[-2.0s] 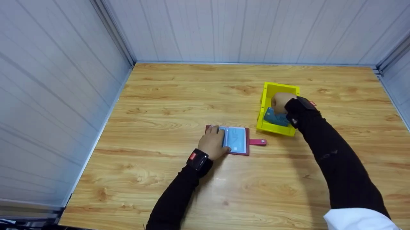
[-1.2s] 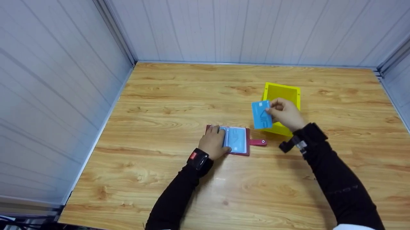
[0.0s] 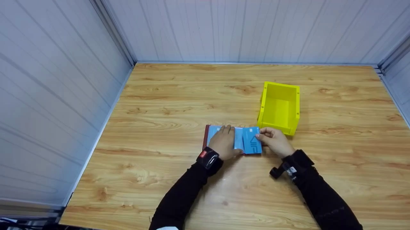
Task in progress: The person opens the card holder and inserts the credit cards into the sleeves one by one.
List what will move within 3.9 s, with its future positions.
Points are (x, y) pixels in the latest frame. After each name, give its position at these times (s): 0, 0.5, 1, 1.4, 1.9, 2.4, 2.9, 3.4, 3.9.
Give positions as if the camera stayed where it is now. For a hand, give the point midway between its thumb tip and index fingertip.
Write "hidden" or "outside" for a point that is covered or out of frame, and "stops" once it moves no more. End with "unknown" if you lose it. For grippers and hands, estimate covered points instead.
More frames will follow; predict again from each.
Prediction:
blue VIP credit card: (252, 141) (253, 141) (253, 140) (253, 140) (252, 140) (249, 139) (237, 132) (233, 138) (227, 138)
left hand: (235, 138) (238, 139) (236, 136) (223, 129) (211, 128) stops
right hand: (254, 135) (254, 134) (255, 134) (254, 133) (255, 134) (252, 133) (239, 126) (236, 132) (231, 134)

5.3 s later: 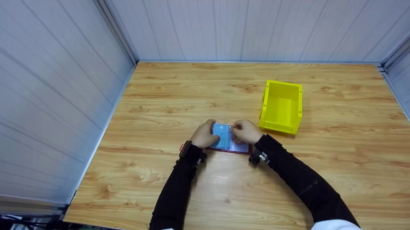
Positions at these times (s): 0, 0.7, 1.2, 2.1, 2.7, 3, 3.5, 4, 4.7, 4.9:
red card holder with clear sleeves: (229, 138) (229, 138) (229, 139) (230, 138) (233, 140) (238, 141) stops
left hand: (214, 127) (225, 133) (227, 138) (213, 129) (220, 128) (233, 130) (244, 139) (244, 142) (235, 143) (235, 144)
right hand: (229, 130) (239, 135) (239, 141) (239, 141) (251, 142) (256, 143) (258, 146) (258, 146) (256, 142) (251, 140)

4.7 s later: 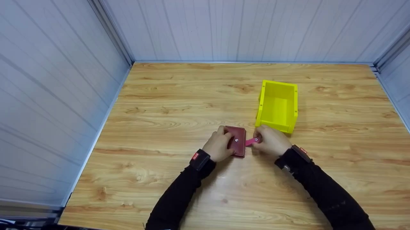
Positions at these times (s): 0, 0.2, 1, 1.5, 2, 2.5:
right hand: (253, 142) (248, 139) (236, 140) (236, 136) stops

